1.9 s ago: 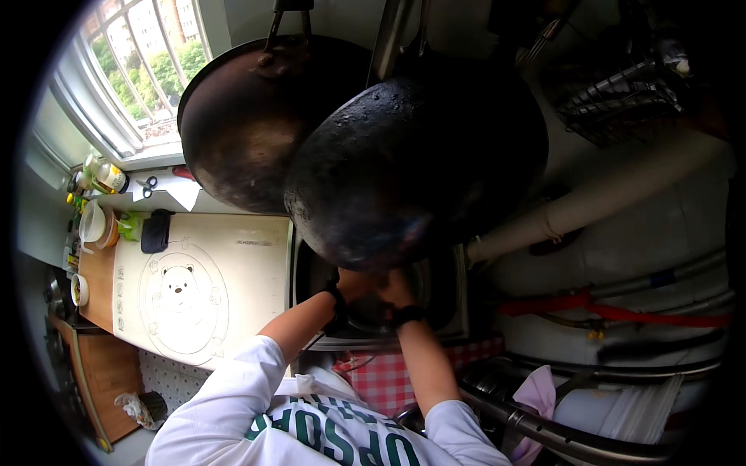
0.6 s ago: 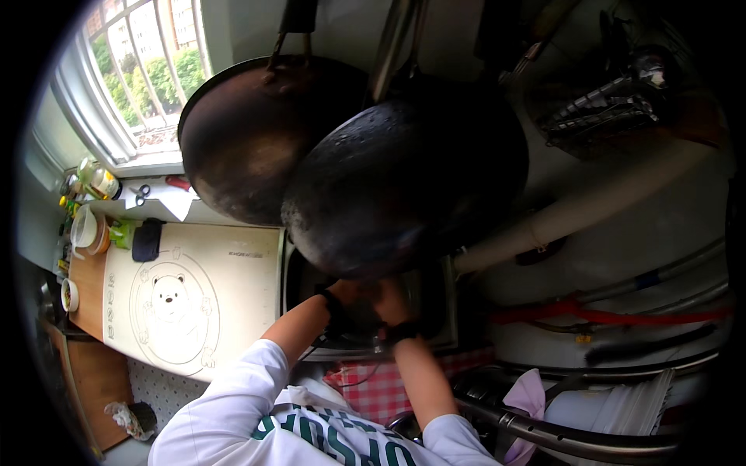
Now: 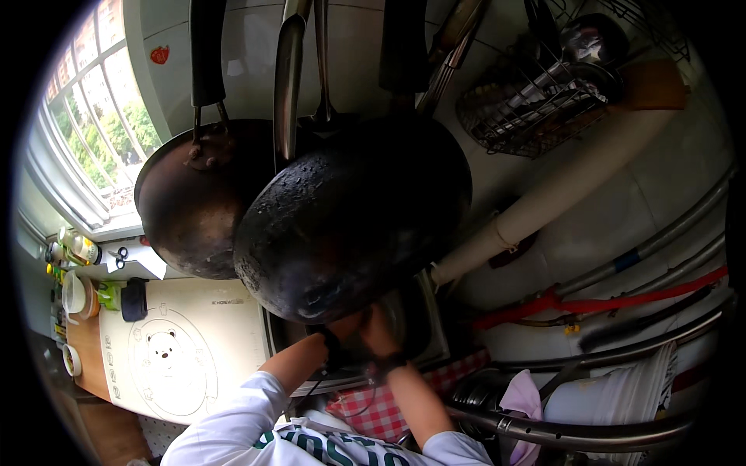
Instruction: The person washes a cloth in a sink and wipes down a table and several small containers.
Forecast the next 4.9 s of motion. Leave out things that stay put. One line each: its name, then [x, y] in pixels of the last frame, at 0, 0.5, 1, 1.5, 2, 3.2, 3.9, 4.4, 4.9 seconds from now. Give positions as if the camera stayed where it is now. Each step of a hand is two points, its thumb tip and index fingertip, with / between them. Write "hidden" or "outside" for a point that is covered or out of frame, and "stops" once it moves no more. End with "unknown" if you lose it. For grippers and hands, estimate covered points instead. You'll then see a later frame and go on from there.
left hand: [362, 305]/[365, 301] [357, 308]/[359, 305] [352, 316]/[354, 305] [349, 312]/[352, 307] [359, 317]/[362, 304] [355, 306]/[357, 290] [346, 314]/[346, 298] [342, 307]/[342, 290] [362, 310]/[364, 296]
right hand: [362, 312]/[363, 299] [345, 320]/[351, 302] [348, 318]/[364, 289] [348, 315]/[349, 296] [363, 320]/[361, 308] [421, 268]/[427, 257] [390, 283]/[395, 275] [345, 306]/[347, 291] [343, 313]/[353, 290]

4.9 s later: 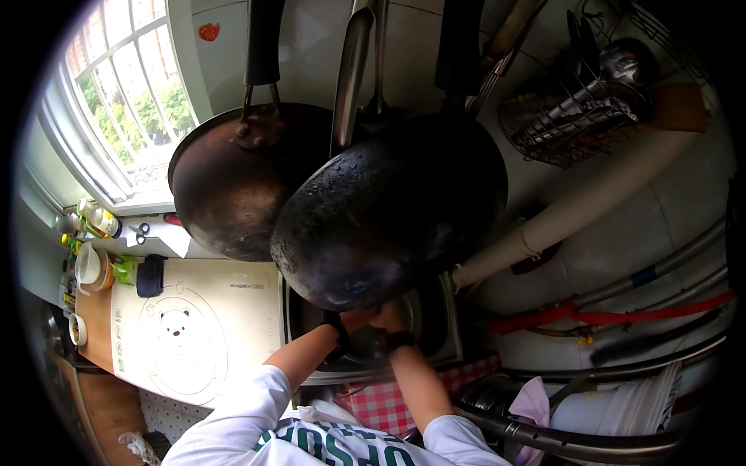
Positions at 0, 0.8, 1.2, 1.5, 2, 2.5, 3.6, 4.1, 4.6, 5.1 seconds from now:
left hand: [377, 306]/[380, 292] [371, 317]/[373, 306] [375, 307]/[376, 290] [358, 297]/[367, 290] [372, 304]/[375, 293] [374, 304]/[377, 294] [364, 330]/[369, 317] [353, 349]/[349, 330] [341, 317]/[344, 314] [326, 318]/[333, 320]
right hand: [357, 308]/[369, 285] [378, 301]/[369, 298] [425, 284]/[432, 271] [434, 273]/[437, 260] [435, 274]/[439, 261] [441, 268]/[439, 261] [341, 338]/[351, 314] [331, 338]/[338, 317] [352, 334]/[351, 323] [367, 308]/[364, 320]

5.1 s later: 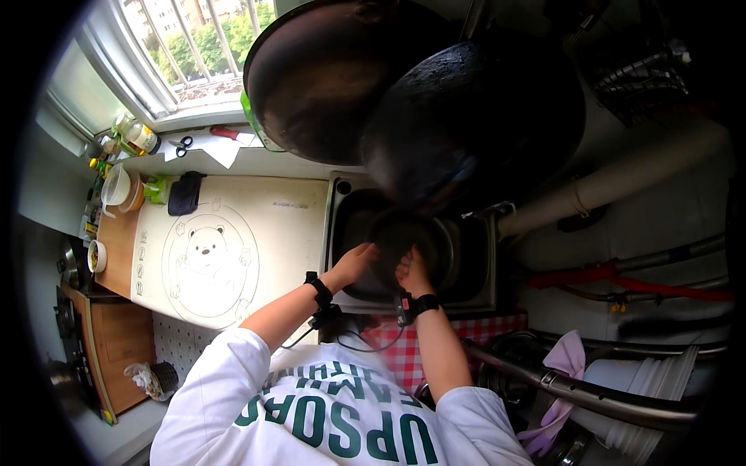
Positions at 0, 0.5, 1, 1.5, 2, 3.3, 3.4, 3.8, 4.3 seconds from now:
gray cleaning cloth: hidden [411, 263] [370, 243] [342, 246] [357, 241] [357, 246] [363, 245] [384, 245] [398, 263]
left hand: [372, 245]/[377, 249] [373, 268]/[373, 262] [368, 258]/[363, 252] [344, 260]/[339, 253] [358, 254]/[356, 243] [358, 258]/[357, 246] [361, 259]/[360, 247] [382, 264]/[385, 243] [339, 288]/[344, 275]
right hand: [414, 242]/[409, 254] [402, 265]/[411, 259] [392, 260]/[393, 256] [388, 278]/[390, 278] [426, 254]/[426, 257] [393, 264]/[391, 265] [392, 268]/[391, 268] [389, 255]/[385, 247] [404, 262]/[406, 254]

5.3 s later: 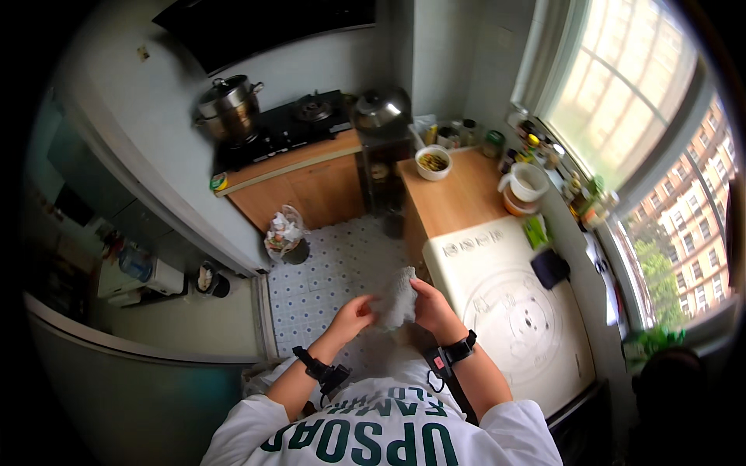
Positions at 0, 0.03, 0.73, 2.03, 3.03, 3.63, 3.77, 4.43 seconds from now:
gray cleaning cloth: [397, 301] [394, 295] [251, 273] [143, 280] [143, 288] [166, 326] [171, 315] [161, 269]
large blue water jug: [136, 263] [136, 263] [136, 263] [136, 263] [136, 263] [132, 264] [127, 269] [108, 280]
left hand: [374, 318]/[378, 297] [371, 313]/[373, 291] [240, 277]/[240, 276] [138, 313]/[140, 312] [107, 279]/[110, 276] [130, 270]/[129, 261] [122, 278]/[120, 269] [101, 285]/[100, 279]
right hand: [411, 282]/[397, 279] [406, 277]/[392, 275] [252, 257]/[252, 264] [139, 276]/[139, 283] [142, 290]/[143, 291] [165, 323]/[169, 324] [168, 315]/[170, 315] [156, 276]/[162, 267]

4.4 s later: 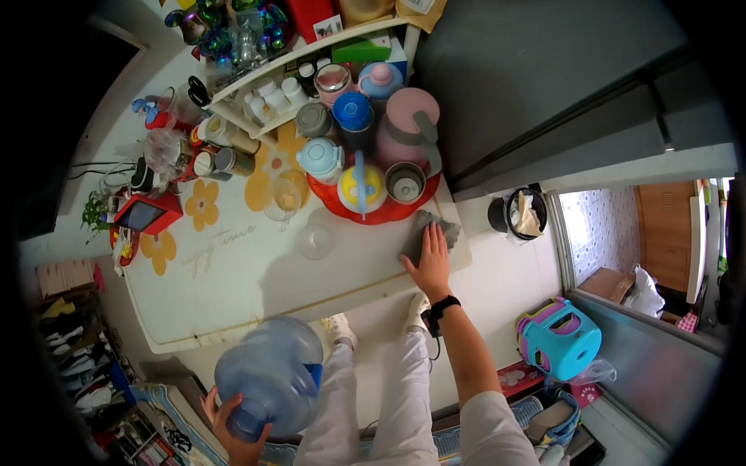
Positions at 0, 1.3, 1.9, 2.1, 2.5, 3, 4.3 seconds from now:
gray cleaning cloth: [434, 234] [429, 231] [447, 241] [444, 249] [432, 301] [411, 373] [378, 283]
large blue water jug: [269, 377] [245, 380] [283, 364] [301, 362] [342, 339] [428, 283] [448, 272]
left hand: [270, 422]/[237, 400] [227, 440]/[190, 410] [262, 433]/[209, 399] [270, 436]/[221, 397] [340, 400]/[288, 357] [438, 312]/[429, 275] [337, 258]/[323, 217]
right hand: [407, 255]/[431, 227] [407, 242]/[424, 221] [438, 265]/[444, 236] [428, 273]/[439, 246] [346, 343]/[338, 327] [430, 363]/[408, 365] [371, 300]/[383, 285]

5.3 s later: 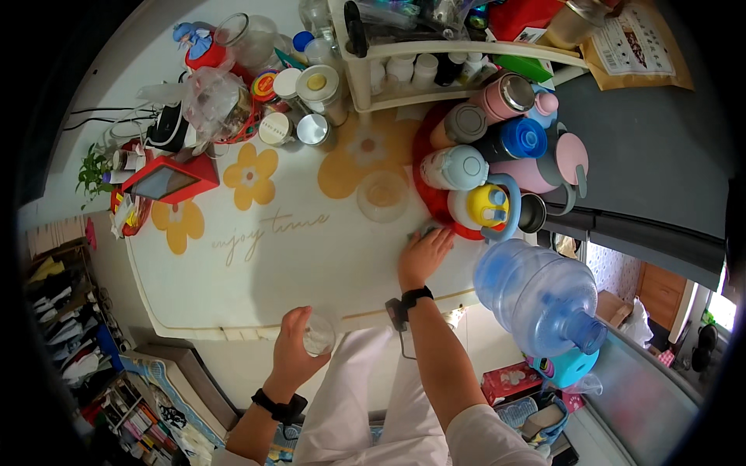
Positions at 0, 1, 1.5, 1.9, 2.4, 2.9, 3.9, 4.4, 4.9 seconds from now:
gray cleaning cloth: [429, 233] [445, 267] [395, 290] [384, 293] [410, 303] [447, 267] [430, 255] [366, 333] [415, 267]
clear drinking cup: [318, 332] [354, 309] [347, 306] [358, 313] [383, 291] [381, 308] [356, 312] [375, 283] [380, 291]
left hand: [329, 348]/[311, 309] [360, 323]/[351, 281] [356, 322]/[339, 276] [364, 327]/[354, 286] [388, 309]/[381, 265] [385, 325]/[377, 281] [364, 330]/[335, 283] [380, 300]/[378, 256] [386, 308]/[369, 264]
right hand: [418, 233]/[442, 228] [436, 286]/[454, 264] [408, 304]/[406, 282] [384, 310]/[389, 291] [407, 327]/[412, 303] [445, 288]/[456, 266] [412, 280]/[419, 259] [374, 343]/[371, 322] [405, 284]/[413, 263]

